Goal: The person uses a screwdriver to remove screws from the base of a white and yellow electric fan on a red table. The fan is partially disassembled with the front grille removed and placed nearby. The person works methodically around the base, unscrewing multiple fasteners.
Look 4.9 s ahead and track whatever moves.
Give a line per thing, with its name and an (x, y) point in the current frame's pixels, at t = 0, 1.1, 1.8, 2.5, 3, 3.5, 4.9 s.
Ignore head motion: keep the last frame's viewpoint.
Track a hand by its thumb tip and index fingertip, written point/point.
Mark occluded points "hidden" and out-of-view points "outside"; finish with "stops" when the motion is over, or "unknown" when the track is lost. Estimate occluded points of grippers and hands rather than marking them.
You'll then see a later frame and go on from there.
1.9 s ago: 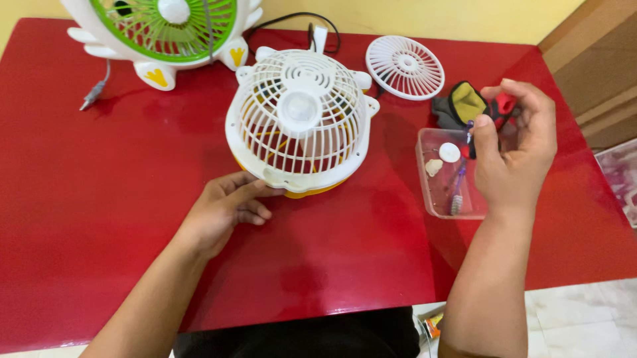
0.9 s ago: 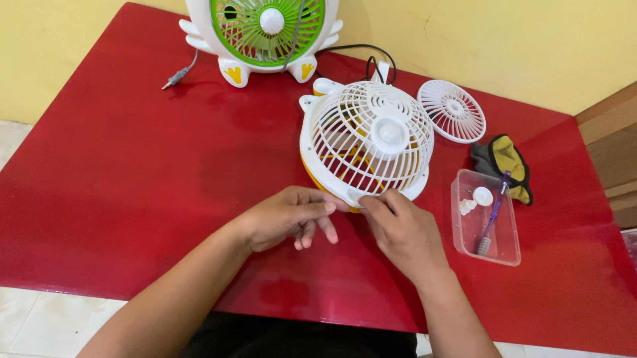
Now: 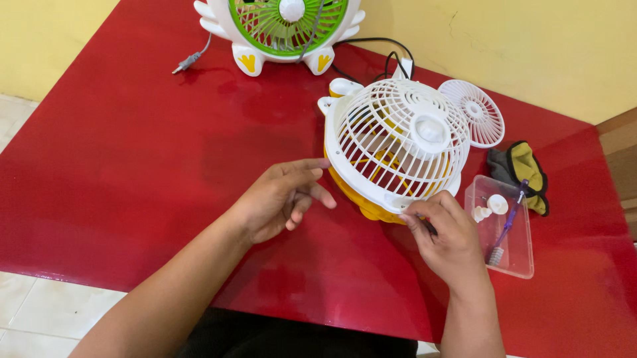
white and yellow electric fan: (396, 147) (400, 153) (398, 156) (396, 155) (398, 153) (406, 154) (402, 160)
red and black screwdriver: (429, 226) (430, 230) (438, 233) (440, 235) (443, 236) (448, 234) (467, 230)
left hand: (315, 170)/(331, 162) (318, 167)/(341, 164) (314, 170)/(329, 175) (319, 170)/(320, 166) (337, 221)/(348, 202) (319, 208)/(347, 182) (316, 201)/(339, 178)
right hand: (402, 217)/(409, 209) (400, 226)/(412, 219) (404, 231)/(417, 223) (405, 228)/(422, 225) (408, 226)/(427, 223) (413, 225)/(436, 225) (435, 223)/(456, 221)

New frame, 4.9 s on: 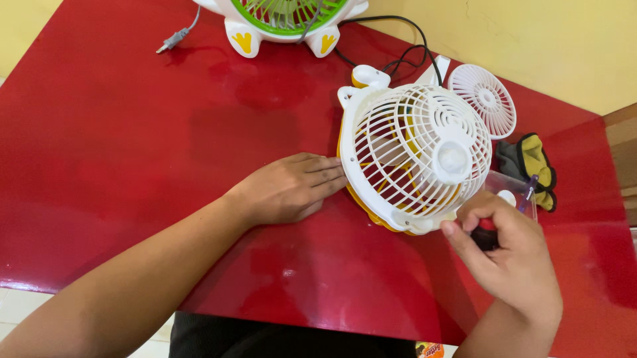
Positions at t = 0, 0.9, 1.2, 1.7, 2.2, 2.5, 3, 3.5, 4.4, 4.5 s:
red and black screwdriver: (484, 237) (387, 135) (386, 124) (383, 126) (391, 124) (391, 124) (392, 121) (390, 119) stops
left hand: (319, 198)/(345, 175) (319, 209)/(342, 191) (321, 207)/(342, 191) (321, 208)/(346, 190) (324, 213)/(349, 190) (326, 214)/(348, 193) (327, 232)/(354, 202) (325, 229)/(354, 201) (320, 233)/(353, 197) (317, 234)/(351, 195)
right hand: (448, 227)/(472, 227) (368, 126)/(391, 113) (377, 125)/(399, 84) (382, 129)/(400, 73) (384, 128)/(401, 87) (392, 124)/(400, 84) (391, 121)/(404, 79) (388, 119)/(402, 77) (392, 116)/(400, 75) (393, 116)/(400, 75)

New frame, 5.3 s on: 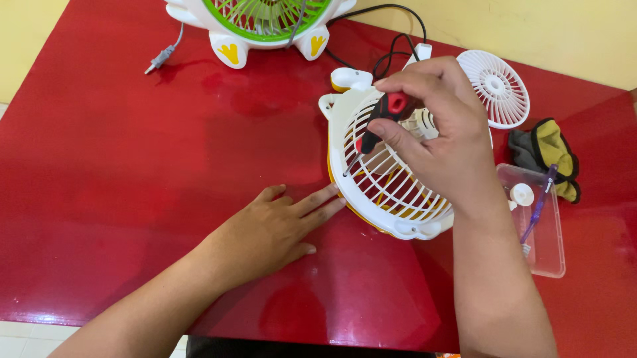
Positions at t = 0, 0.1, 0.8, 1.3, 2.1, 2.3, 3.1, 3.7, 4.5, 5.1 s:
red and black screwdriver: (378, 124) (380, 122) (383, 121) (383, 120) (421, 118) (421, 107) (409, 109) (373, 122) (367, 126) (328, 130)
left hand: (308, 254)/(347, 196) (309, 255)/(348, 197) (316, 253)/(345, 196) (318, 245)/(346, 198) (333, 127)/(311, 80) (335, 115)/(330, 98) (313, 152)/(314, 145) (311, 154)/(314, 145) (314, 157)/(314, 147) (312, 162)/(313, 149)
right hand: (371, 124)/(385, 85) (380, 120)/(385, 79) (386, 123)/(403, 68) (387, 124)/(396, 85) (440, 119)/(458, 83) (431, 102)/(451, 67) (428, 99)/(456, 66) (386, 122)/(404, 86) (380, 128)/(397, 93) (341, 136)/(325, 98)

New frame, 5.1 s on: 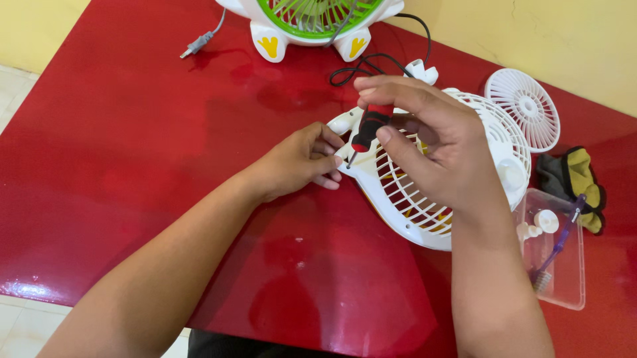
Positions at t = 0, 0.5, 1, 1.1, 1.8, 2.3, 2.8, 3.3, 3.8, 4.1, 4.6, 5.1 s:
red and black screwdriver: (370, 126) (379, 124) (374, 116) (374, 116) (378, 123) (375, 124) (388, 128) (373, 132) (381, 130) (374, 130) stops
left hand: (339, 161)/(340, 149) (338, 160)/(340, 148) (339, 160)/(339, 149) (339, 161)/(340, 149) (338, 159)/(340, 150) (340, 158)/(340, 149) (338, 158)/(339, 151) (351, 165)/(360, 136) (360, 162)/(356, 154) (363, 162)/(347, 158) stops
right hand: (382, 134)/(372, 95) (373, 124)/(385, 92) (390, 117)/(383, 79) (380, 120)/(383, 80) (381, 132)/(391, 97) (393, 123)/(393, 94) (403, 133)/(416, 107) (389, 133)/(394, 109) (364, 127)/(399, 98) (385, 122)/(392, 95) (361, 126)/(388, 100) (387, 123)/(389, 98)

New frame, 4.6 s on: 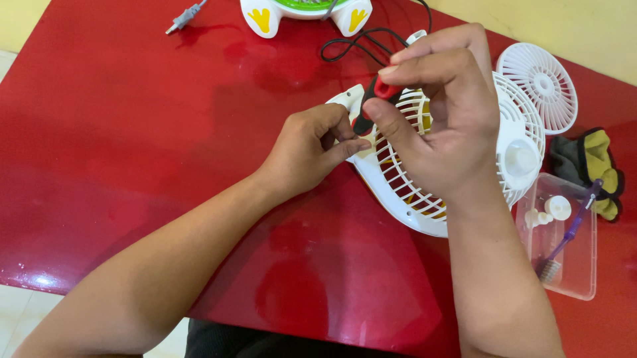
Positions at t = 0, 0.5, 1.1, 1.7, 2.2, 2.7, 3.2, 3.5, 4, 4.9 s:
red and black screwdriver: (371, 105) (374, 106) (365, 103) (364, 105) (368, 106) (365, 104) (366, 102) (367, 94) stops
left hand: (364, 145)/(340, 143) (364, 146)/(343, 139) (362, 132)/(352, 106) (360, 137)/(365, 105) (359, 139)/(358, 103) (362, 146)/(364, 113) (347, 136)/(359, 109) (350, 138)/(361, 128) (354, 142)/(348, 131) (354, 143)/(347, 130)
right hand: (362, 105)/(394, 75) (391, 101)/(394, 72) (374, 111)/(375, 72) (352, 122)/(366, 63) (350, 109)/(365, 68) (348, 115)/(367, 63) (363, 99)/(369, 59) (369, 94)/(369, 48) (375, 95)/(386, 43) (363, 102)/(381, 54)

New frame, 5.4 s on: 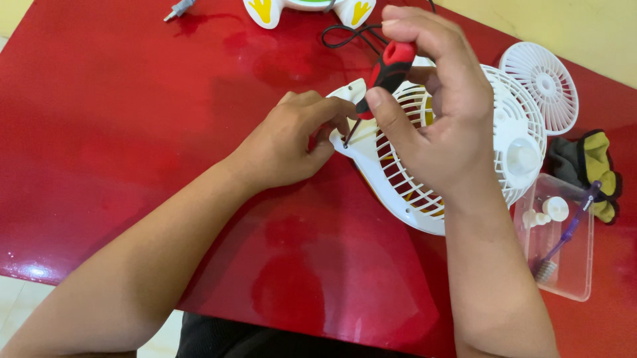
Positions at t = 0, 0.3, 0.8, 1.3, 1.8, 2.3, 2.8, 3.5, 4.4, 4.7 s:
white and yellow electric fan: (448, 149) (446, 150) (444, 149) (446, 148) (446, 146) (451, 149) (443, 147) (457, 137) stops
red and black screwdriver: (383, 80) (380, 78) (379, 84) (382, 80) (384, 86) (417, 77) (482, 75) outside (506, 195) (490, 192)
left hand: (321, 143)/(352, 119) (325, 148)/(353, 115) (330, 154)/(361, 101) (338, 152)/(365, 101) (339, 147)/(363, 98) (344, 146)/(367, 115) (353, 144)/(360, 109) (556, 266)/(566, 261) (373, 178)/(399, 151) (330, 119)/(357, 98)
right hand: (374, 89)/(395, 35) (378, 88)/(394, 26) (383, 84)/(392, 41) (375, 81)/(403, 33) (407, 87)/(401, 52) (430, 74)/(450, 33) (498, 75)/(545, 27) outside (507, 205)/(575, 186) (494, 205)/(553, 179)

